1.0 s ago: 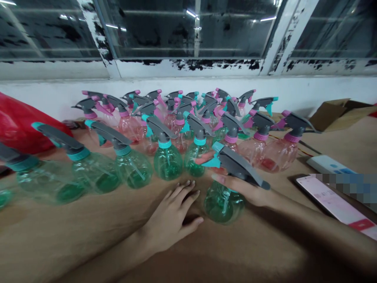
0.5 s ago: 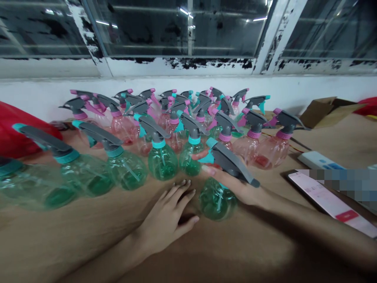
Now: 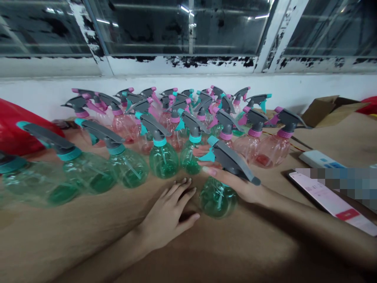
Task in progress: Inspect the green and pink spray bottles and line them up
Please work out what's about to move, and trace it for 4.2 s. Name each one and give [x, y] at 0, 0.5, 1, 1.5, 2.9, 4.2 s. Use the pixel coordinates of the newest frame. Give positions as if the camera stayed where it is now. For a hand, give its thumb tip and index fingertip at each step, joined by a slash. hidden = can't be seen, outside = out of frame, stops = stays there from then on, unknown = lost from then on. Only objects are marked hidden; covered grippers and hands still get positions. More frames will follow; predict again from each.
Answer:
right hand: [204, 172]/[199, 154] [205, 173]/[197, 156] [206, 173]/[196, 150] [206, 174]/[196, 152] [209, 172]/[203, 167] [207, 171]/[199, 156]

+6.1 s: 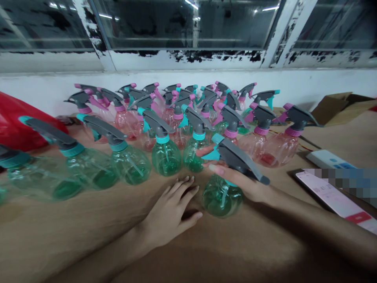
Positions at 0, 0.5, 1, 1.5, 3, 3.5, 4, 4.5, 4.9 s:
right hand: [212, 169]/[202, 145] [212, 170]/[200, 156] [212, 170]/[205, 161] [211, 169]/[206, 153] [210, 173]/[199, 150] [210, 172]/[200, 149] [211, 174]/[200, 150] [215, 167]/[210, 170] [210, 169]/[200, 156]

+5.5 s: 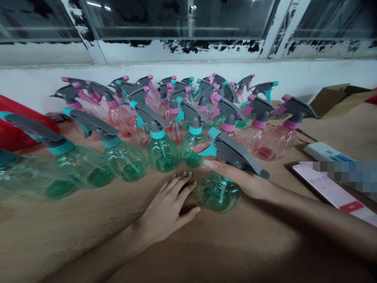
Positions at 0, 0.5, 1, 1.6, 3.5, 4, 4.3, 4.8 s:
green spray bottle with grey and teal trigger: [223, 180] [223, 180] [223, 180] [223, 180] [71, 265] outside outside [1, 196]
green spray bottle with grey and teal trigger: [27, 174] [27, 174] [27, 174] [27, 174] [27, 174] [27, 174] [27, 187] [35, 185]
left hand: [197, 208]/[196, 184] [197, 208]/[196, 183] [198, 208]/[197, 183] [198, 209]/[197, 184] outside outside outside outside

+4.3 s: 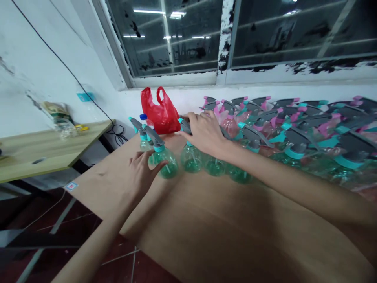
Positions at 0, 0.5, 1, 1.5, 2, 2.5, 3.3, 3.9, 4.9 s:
green spray bottle with grey and teal trigger: [164, 158] [167, 152] [166, 149] stops
green spray bottle with grey and teal trigger: [191, 153] [192, 152] [197, 175] [273, 219] [323, 216] [356, 221] outside outside outside
left hand: [165, 160]/[157, 153] [168, 150]/[163, 144] [171, 153]/[163, 141] [280, 264]/[265, 205] [368, 258]/[341, 200] outside/[353, 199] [335, 250]/[320, 199] [333, 246]/[319, 203] [333, 247]/[320, 203]
right hand: [178, 133]/[187, 119] [183, 131]/[186, 122] [184, 150]/[183, 143] [290, 201]/[266, 183] outside outside outside outside/[374, 179] outside

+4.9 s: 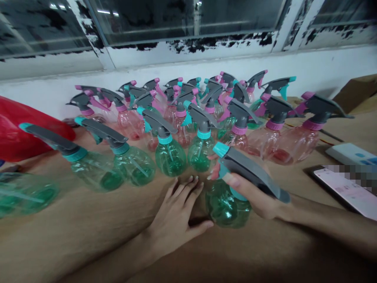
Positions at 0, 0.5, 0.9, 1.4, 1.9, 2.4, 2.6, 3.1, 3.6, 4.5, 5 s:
right hand: [220, 180]/[220, 181] [217, 188]/[204, 164] [218, 183]/[206, 165] [214, 185]/[205, 164] [216, 184]/[205, 165] [215, 184]/[203, 165] [218, 180]/[208, 169] [214, 179]/[207, 165] [215, 181]/[205, 165] stops

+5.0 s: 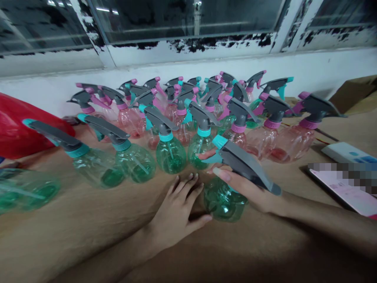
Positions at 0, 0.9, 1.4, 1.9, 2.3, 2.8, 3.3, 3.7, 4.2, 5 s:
right hand: [215, 175]/[203, 158] [213, 174]/[205, 160] [213, 173]/[206, 155] [215, 173]/[204, 158] [216, 171]/[208, 160] [215, 171]/[215, 168] [215, 172]/[205, 158] [216, 174]/[207, 159] [217, 176]/[208, 159] [216, 176]/[213, 159]

